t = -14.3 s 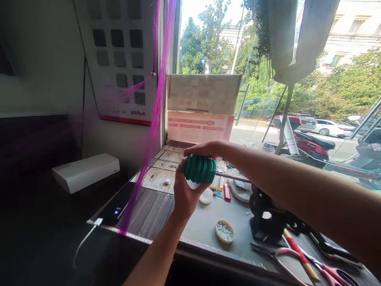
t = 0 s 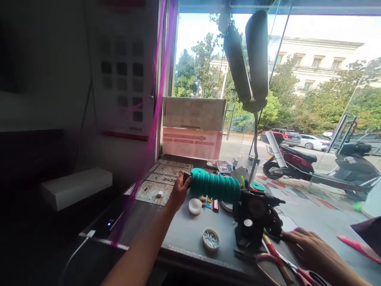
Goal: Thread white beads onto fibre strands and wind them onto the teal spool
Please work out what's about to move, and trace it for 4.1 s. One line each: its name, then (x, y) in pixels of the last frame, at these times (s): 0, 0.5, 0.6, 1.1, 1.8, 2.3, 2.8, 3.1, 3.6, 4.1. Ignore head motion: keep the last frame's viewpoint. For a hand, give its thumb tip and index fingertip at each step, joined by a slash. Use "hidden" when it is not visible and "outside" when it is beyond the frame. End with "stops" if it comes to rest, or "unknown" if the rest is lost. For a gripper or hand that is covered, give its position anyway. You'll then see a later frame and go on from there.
teal spool stack: (228, 190) (230, 189) (229, 189) (231, 188) (233, 183) (228, 186) (222, 189) stops
small round dish of white beads: (211, 239) (211, 239) (211, 239) (211, 239) (211, 239) (211, 239) (208, 235) (197, 235) (191, 205) (192, 201)
left hand: (191, 175)/(191, 180) (212, 198)/(220, 172) (212, 199)/(219, 171) (213, 199)/(221, 170) (238, 197)/(246, 177) (240, 205)/(249, 179) (212, 236)/(209, 215) (204, 238)/(200, 213) (195, 211)/(186, 193) (195, 208)/(186, 190)
right hand: (287, 238)/(277, 240) (233, 202)/(229, 177) (229, 200)/(226, 178) (231, 197)/(228, 177) (234, 199)/(229, 184) (238, 197)/(233, 182) (215, 235)/(210, 234) (204, 231)/(203, 236) (191, 171)/(193, 174) (190, 173)/(192, 176)

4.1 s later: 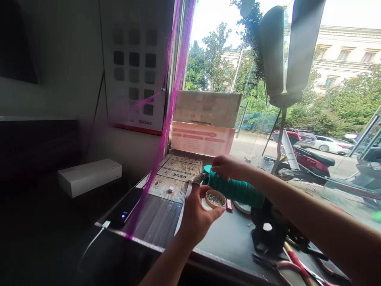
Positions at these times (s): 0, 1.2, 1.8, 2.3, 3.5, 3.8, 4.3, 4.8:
left hand: (223, 208)/(211, 188) (227, 207)/(216, 189) (226, 207)/(215, 189) (228, 207)/(215, 189) (228, 209)/(218, 191) (231, 207)/(218, 190) stops
right hand: (213, 169)/(215, 173) (221, 195)/(223, 203) (222, 185)/(225, 192) (219, 170)/(223, 174) (222, 198)/(223, 204) (228, 188)/(227, 194) (223, 173)/(220, 170) (222, 172)/(221, 167)

